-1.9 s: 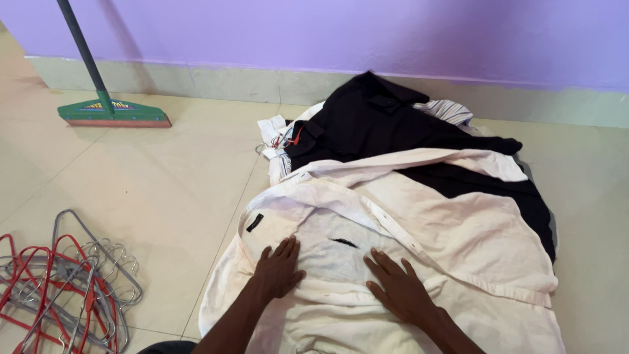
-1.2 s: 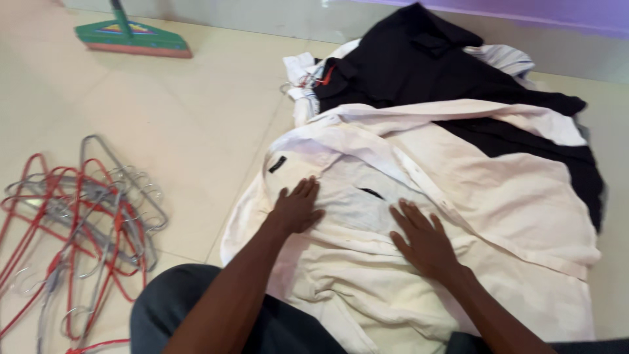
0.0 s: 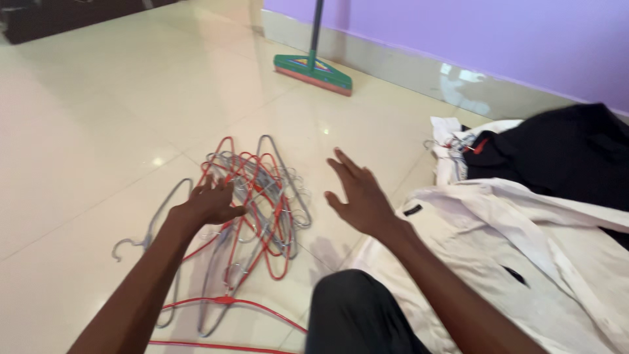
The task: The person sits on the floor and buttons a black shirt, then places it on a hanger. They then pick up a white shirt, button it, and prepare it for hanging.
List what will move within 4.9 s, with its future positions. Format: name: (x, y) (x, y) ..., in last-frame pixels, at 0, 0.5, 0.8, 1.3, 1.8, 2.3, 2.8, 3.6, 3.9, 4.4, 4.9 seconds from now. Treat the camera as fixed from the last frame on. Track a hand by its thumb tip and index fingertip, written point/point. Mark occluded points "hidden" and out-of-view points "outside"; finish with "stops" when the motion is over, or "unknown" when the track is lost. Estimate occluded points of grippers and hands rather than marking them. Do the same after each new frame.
white button-up shirt: (521, 275) (521, 275) (521, 275) (521, 275) (521, 275) (521, 275) (521, 275) (586, 304) (589, 295) (615, 290) (585, 292)
red hanger with metal hook: (224, 317) (224, 317) (224, 317) (230, 236) (411, 180) (507, 250) (485, 257) (448, 245) (451, 244) (459, 247) (464, 245)
left hand: (246, 210)/(230, 181) (219, 241)/(209, 241) (226, 305)/(227, 288) (226, 209)/(234, 195) (411, 161)/(402, 144) (489, 246)/(493, 239) (462, 246)/(472, 246) (425, 227)/(433, 236) (429, 225)/(433, 233) (443, 227)/(454, 226) (451, 231)/(457, 219)
right hand: (328, 197)/(331, 161) (261, 258)/(254, 225) (266, 310)/(271, 303) (251, 240)/(256, 243) (398, 173)/(388, 171) (520, 297)/(517, 296) (549, 311)/(547, 303) (541, 238)/(561, 226) (587, 227)/(587, 221) (554, 264)/(560, 250) (456, 281)/(462, 259)

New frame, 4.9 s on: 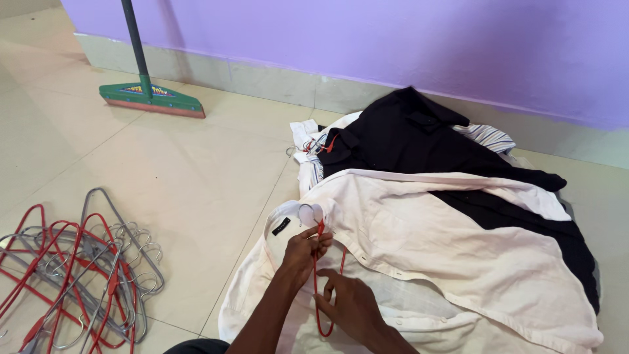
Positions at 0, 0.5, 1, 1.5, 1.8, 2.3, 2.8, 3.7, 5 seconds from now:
white button-up shirt: (413, 270) (405, 273) (401, 269) (406, 269) (398, 267) (394, 265) (394, 257) (417, 268) (420, 272)
red hanger with metal hook: (329, 254) (323, 245) (316, 218) (305, 216) (313, 218) (314, 218) (290, 206) (295, 218) (295, 218)
left hand: (317, 243)/(321, 229) (297, 246)/(297, 245) (279, 283)/(275, 277) (301, 257)/(295, 255) (305, 232)/(293, 228) (300, 225)/(294, 225) (271, 222)/(268, 222) (312, 258)/(312, 249) (413, 321)/(417, 302)
right hand: (316, 300)/(319, 274) (311, 275)/(314, 280) (299, 246)/(304, 253) (305, 246)/(295, 256) (298, 275)/(296, 271) (284, 281)/(284, 278) (323, 231)/(329, 224) (456, 276)/(452, 273) (447, 285)/(448, 283)

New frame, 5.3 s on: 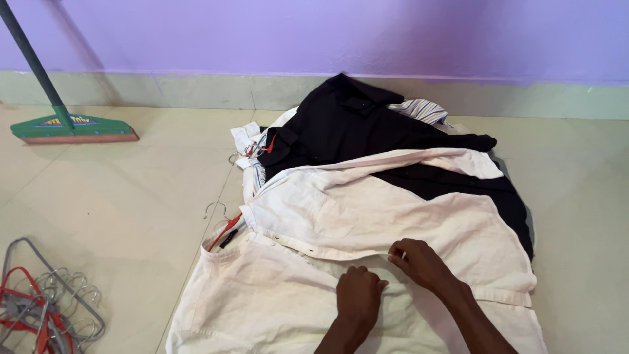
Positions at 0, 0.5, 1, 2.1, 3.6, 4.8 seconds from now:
left hand: (385, 287)/(377, 288) (388, 270)/(381, 268) (383, 274)/(382, 272) (379, 274)/(382, 276) (387, 276)/(383, 285) (386, 279)/(378, 293)
right hand: (390, 258)/(395, 258) (390, 257)/(395, 256) (386, 273)/(390, 272) (392, 275)/(394, 279) (391, 278)/(398, 283) (394, 284)/(397, 284)

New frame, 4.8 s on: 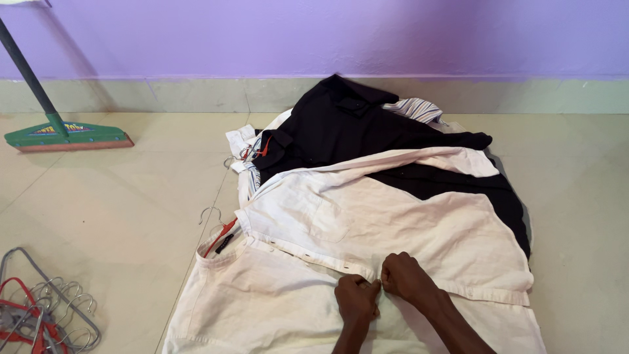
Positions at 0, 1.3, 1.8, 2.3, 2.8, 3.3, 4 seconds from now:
right hand: (388, 284)/(391, 285) (389, 278)/(388, 277) (387, 276)/(392, 280) (388, 277)/(391, 279) (380, 274)/(394, 278) stops

